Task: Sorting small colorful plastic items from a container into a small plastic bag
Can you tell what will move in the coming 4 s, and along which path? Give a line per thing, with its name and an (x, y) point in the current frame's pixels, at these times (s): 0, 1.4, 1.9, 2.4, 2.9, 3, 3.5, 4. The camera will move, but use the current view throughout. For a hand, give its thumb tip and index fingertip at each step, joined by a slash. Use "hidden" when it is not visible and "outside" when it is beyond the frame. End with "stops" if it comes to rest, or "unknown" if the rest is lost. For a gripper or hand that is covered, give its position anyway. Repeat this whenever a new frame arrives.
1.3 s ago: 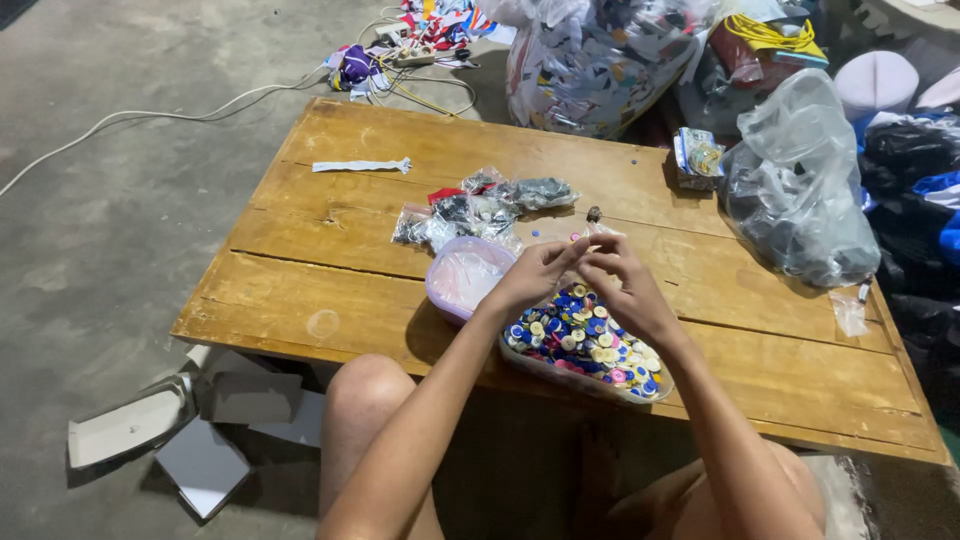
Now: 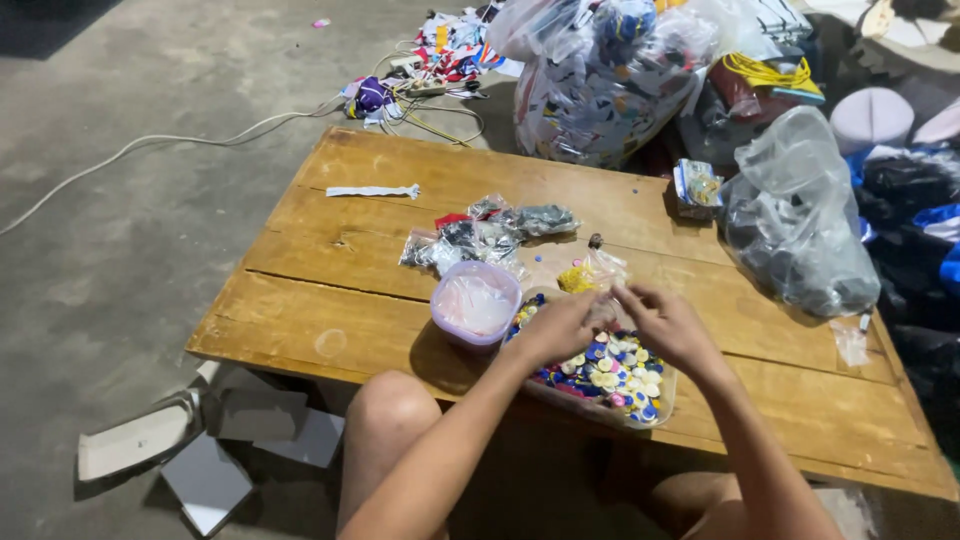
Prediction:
small clear plastic bag: (606, 309) (578, 301) (566, 290) (557, 293) (547, 287) (546, 289) (553, 296) (559, 296)
left hand: (604, 331)/(609, 310) (604, 296)/(589, 292) (584, 275)/(578, 285) (581, 293)/(565, 275) (554, 269)/(560, 278) (553, 272)/(559, 282) (561, 280)/(568, 298) (566, 283)/(571, 286)
right hand: (607, 293)/(605, 308) (585, 342)/(580, 337) (585, 331)/(582, 326) (596, 317)/(587, 311) (618, 373)/(628, 370) (611, 396)/(619, 372) (585, 370)/(583, 355) (582, 360)/(582, 359)

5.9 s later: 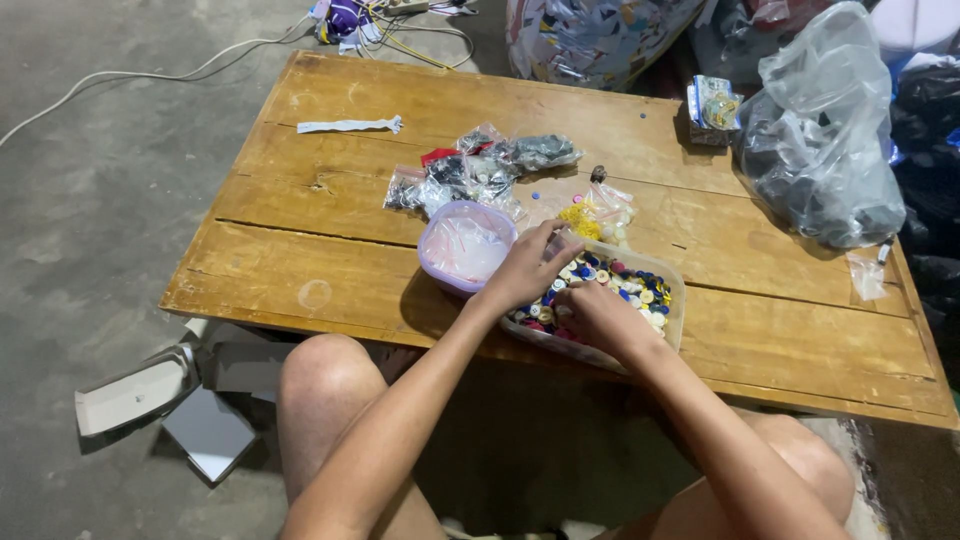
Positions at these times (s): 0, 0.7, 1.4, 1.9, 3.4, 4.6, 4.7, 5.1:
small clear plastic bag: (559, 246) (566, 255) (577, 254) (556, 233) (551, 229) (576, 239) (584, 241) (579, 246)
left hand: (581, 250)/(570, 227) (584, 260)/(575, 234) (591, 274)/(583, 237) (558, 215)/(568, 223) (554, 208)/(559, 222) (570, 225)/(578, 229) (588, 242)/(587, 230) (598, 267)/(596, 223)
right hand: (566, 322)/(556, 311) (569, 319)/(570, 309) (588, 244)/(588, 234) (579, 296)/(572, 285) (543, 310)/(537, 304) (595, 239)/(596, 232) (608, 228)/(609, 220) (598, 235)/(599, 225)

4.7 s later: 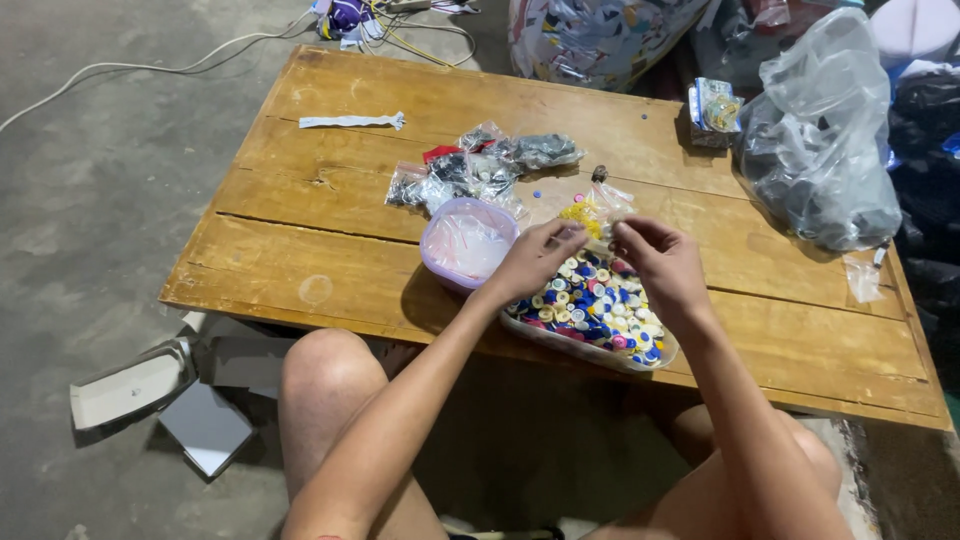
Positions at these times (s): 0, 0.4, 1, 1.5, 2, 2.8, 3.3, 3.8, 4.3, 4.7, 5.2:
small clear plastic bag: (586, 240) (581, 245) (591, 238) (563, 237) (557, 232) (563, 232) (575, 249) (573, 249) (580, 256) (587, 258) (580, 248)
left hand: (591, 240)/(589, 229) (600, 266)/(598, 221) (584, 228)/(587, 226) (568, 209)/(582, 222) (580, 222)/(570, 216) (593, 235)/(571, 217) (599, 274)/(579, 228) (596, 275)/(582, 228) (590, 280)/(589, 239) (587, 281)/(595, 240) (596, 266)/(599, 227)
right hand: (611, 227)/(611, 219) (601, 233)/(602, 224) (622, 238)/(614, 227) (605, 309)/(605, 300) (606, 317)/(598, 305) (611, 324)/(607, 315) (613, 304)/(609, 304) (610, 312)/(608, 302) (602, 314)/(604, 309) (615, 280)/(613, 270) (607, 270)/(608, 258)

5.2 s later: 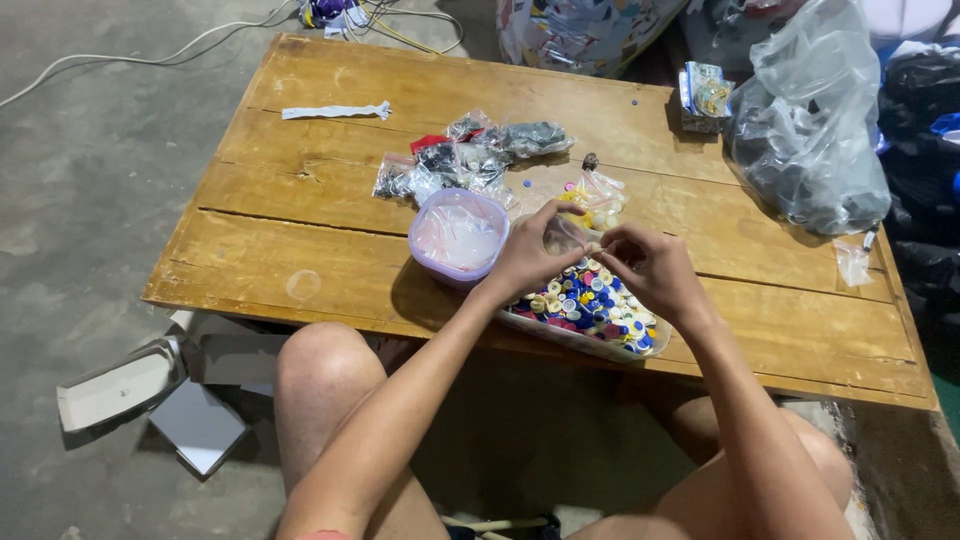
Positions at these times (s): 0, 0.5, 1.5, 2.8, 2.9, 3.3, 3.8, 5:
left hand: (586, 254)/(589, 214) (580, 257)/(587, 223) (585, 250)/(569, 220) (602, 242)/(590, 227) (601, 260)/(595, 232) (602, 258)/(598, 230) (603, 265)/(597, 243) (593, 248)/(587, 237)
right hand: (597, 258)/(598, 246) (604, 251)/(603, 237) (608, 226)/(602, 220) (609, 284)/(608, 274) (605, 280)/(603, 271) (610, 250)/(610, 232) (598, 244)/(590, 238) (630, 315)/(625, 308)

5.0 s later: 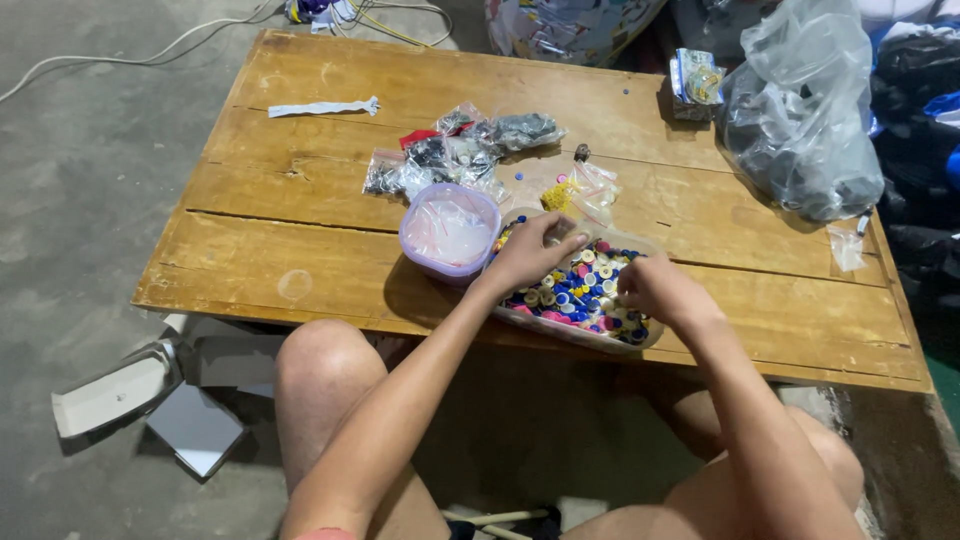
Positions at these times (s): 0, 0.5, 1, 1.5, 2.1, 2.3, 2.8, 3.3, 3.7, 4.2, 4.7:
small clear plastic bag: (570, 233) (585, 226) (582, 238) (585, 234) (579, 227) (577, 226) (577, 215) (563, 200) (551, 210) stops
left hand: (585, 240)/(579, 228) (584, 243)/(579, 226) (577, 257)/(582, 229) (576, 255)/(578, 226) (573, 251)/(575, 218) (574, 248)/(574, 218) (588, 236)/(581, 209) (582, 214)/(563, 195) (566, 185)/(563, 180) (564, 185)/(574, 186) (557, 180)/(563, 179)
right hand: (624, 306)/(619, 299) (610, 238)/(616, 225) (599, 240)/(602, 222) (606, 221)/(606, 205) (600, 215)/(598, 196) (594, 215)/(592, 197) (596, 205)/(586, 187) (612, 250)/(616, 249) (613, 302)/(611, 280) (627, 309)/(617, 303) (631, 310)/(620, 306)

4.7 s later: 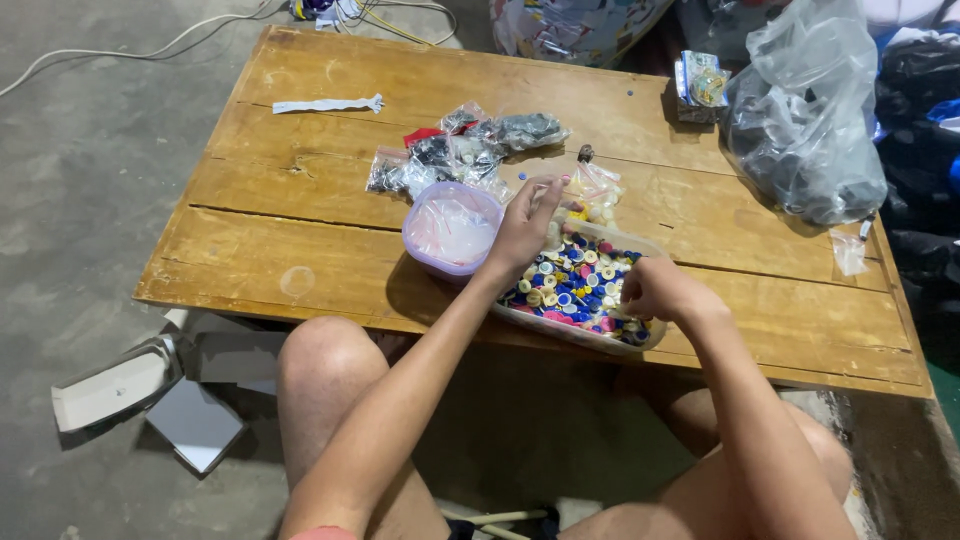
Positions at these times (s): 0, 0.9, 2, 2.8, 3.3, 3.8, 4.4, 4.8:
small clear plastic bag: (552, 208) (595, 229) (589, 237) (582, 237) (579, 243) (580, 239) (579, 234) (580, 228)
left hand: (561, 181)/(568, 180) (578, 205)/(601, 217) (588, 218)/(610, 229) (587, 209)/(612, 211) (593, 214)/(613, 222) (599, 239)/(601, 223) (594, 238)/(595, 213) (594, 241)/(596, 205)
right hand: (633, 312)/(622, 307) (617, 224)/(618, 209) (607, 221)/(601, 210) (600, 227)/(598, 215) (579, 242)/(588, 232) (595, 231)/(602, 225) (600, 239)/(598, 227) (601, 231)/(602, 218)

